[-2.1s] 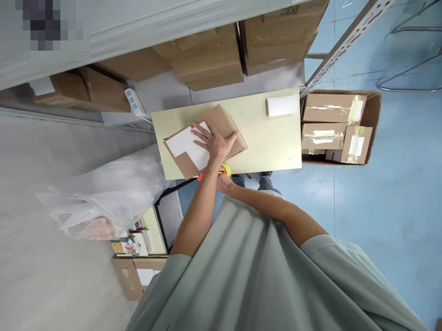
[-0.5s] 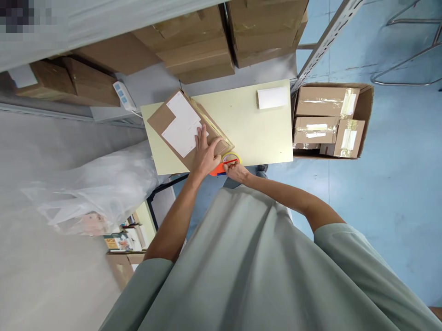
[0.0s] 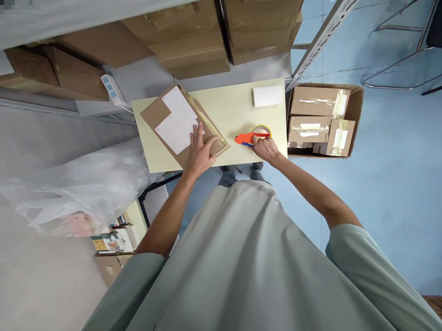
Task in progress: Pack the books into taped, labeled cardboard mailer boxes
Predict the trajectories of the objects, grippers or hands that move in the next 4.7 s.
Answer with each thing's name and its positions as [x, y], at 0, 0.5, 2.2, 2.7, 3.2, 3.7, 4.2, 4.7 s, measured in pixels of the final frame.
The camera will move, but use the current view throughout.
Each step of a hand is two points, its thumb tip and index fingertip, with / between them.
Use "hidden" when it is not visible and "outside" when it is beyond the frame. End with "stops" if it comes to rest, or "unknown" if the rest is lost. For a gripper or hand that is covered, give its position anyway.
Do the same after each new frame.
cardboard mailer box with white labels: [184, 128] [183, 129] [154, 143] [183, 135] [196, 136] [209, 133] [208, 132] [207, 130]
orange and blue tape dispenser: [253, 138] [237, 138] outside stops
left hand: [218, 155]/[219, 139] [218, 157]/[220, 141] [82, 74]/[87, 53] [167, 111]/[162, 96] [177, 117]/[181, 118] [184, 125]/[187, 127] [186, 127]/[172, 121] [227, 100]/[222, 80]
right hand: [249, 147]/[256, 139] [230, 143]/[237, 141] outside [215, 138]/[227, 136] [226, 133]/[234, 130] [233, 110]/[241, 103] [234, 106]/[238, 97] [264, 105]/[258, 100]

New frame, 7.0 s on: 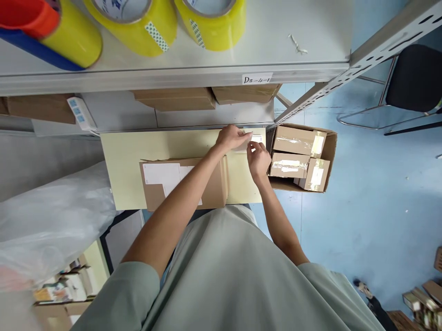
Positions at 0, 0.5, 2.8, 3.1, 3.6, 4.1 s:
white adhesive label: [247, 140] [226, 142] hidden [211, 140] [207, 186] [197, 203]
right hand: [250, 144]/[248, 144] [249, 142]/[247, 142] [236, 137]/[237, 147] [234, 137]/[235, 147] [225, 179]/[232, 179] [222, 199]/[232, 193]

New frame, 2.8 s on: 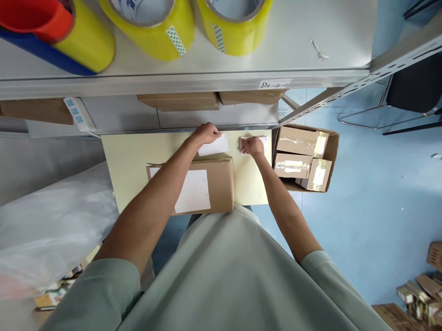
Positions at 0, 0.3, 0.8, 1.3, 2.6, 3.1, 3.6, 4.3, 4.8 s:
white adhesive label: hidden [221, 143] [225, 193] [219, 212] [183, 246] [142, 261] [117, 241] [77, 225] [60, 235]
white label backing paper: hidden hidden hidden hidden hidden hidden [95, 232] [45, 191] outside
right hand: [241, 139]/[243, 149] [240, 139]/[241, 150] [245, 187]/[247, 185] [249, 210]/[251, 201] [209, 207]/[221, 196] [140, 267]/[142, 263] [115, 260]/[119, 263] [86, 246]/[108, 243] [62, 252]/[85, 247]

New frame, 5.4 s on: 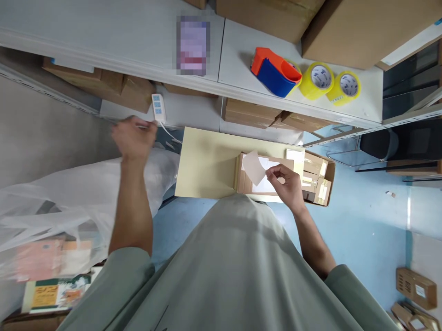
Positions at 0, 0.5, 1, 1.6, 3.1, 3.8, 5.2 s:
white adhesive label: [253, 167] [285, 165] [292, 170] [285, 173] [265, 174] [264, 175] [263, 171]
left hand: [184, 119]/[175, 126] [294, 186]/[276, 178] [286, 171]/[273, 169] [281, 171]/[268, 170] [255, 167]/[252, 169] stops
right hand: [268, 172]/[267, 176] [293, 170]/[287, 173] [307, 172]/[299, 173] [299, 175]/[295, 180] [278, 176]/[276, 179] [277, 176]/[276, 179] [266, 166]/[264, 168]

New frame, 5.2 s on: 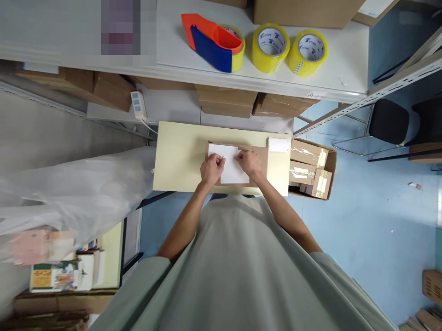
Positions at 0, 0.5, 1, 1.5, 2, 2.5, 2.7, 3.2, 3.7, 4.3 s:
cardboard mailer box with white labels: [237, 164] [237, 164] [237, 164] [237, 164] [237, 164] [237, 164] [237, 164] [237, 164] [239, 176] [244, 187]
left hand: [224, 159]/[223, 161] [223, 159]/[223, 162] [222, 172]/[221, 164] [222, 172]/[221, 165] [223, 171]/[221, 164] [224, 171]/[220, 164] [223, 171]/[221, 162] [202, 175]/[206, 173] [210, 185]/[213, 177] [228, 189]/[220, 185]
right hand: [237, 157]/[237, 159] [225, 162]/[228, 167] [223, 155]/[229, 165] [242, 158]/[246, 162] [249, 170]/[254, 172] [248, 165]/[252, 169] [250, 172]/[255, 175] [270, 181]/[266, 181] [269, 198]/[272, 186] [274, 190]/[274, 188]

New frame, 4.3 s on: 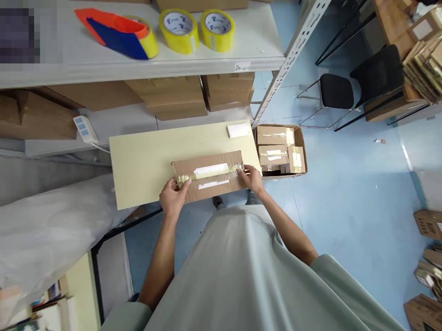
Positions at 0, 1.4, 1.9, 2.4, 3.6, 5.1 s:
cardboard mailer box with white labels: [209, 176] [289, 123] [283, 130] [283, 130] hidden hidden
white adhesive label: hidden [290, 114] [284, 127] [284, 127] hidden hidden
left hand: [190, 180]/[183, 180] [276, 136]/[273, 132] [282, 157]/[279, 155] [270, 157]/[263, 157] outside/[80, 308] outside

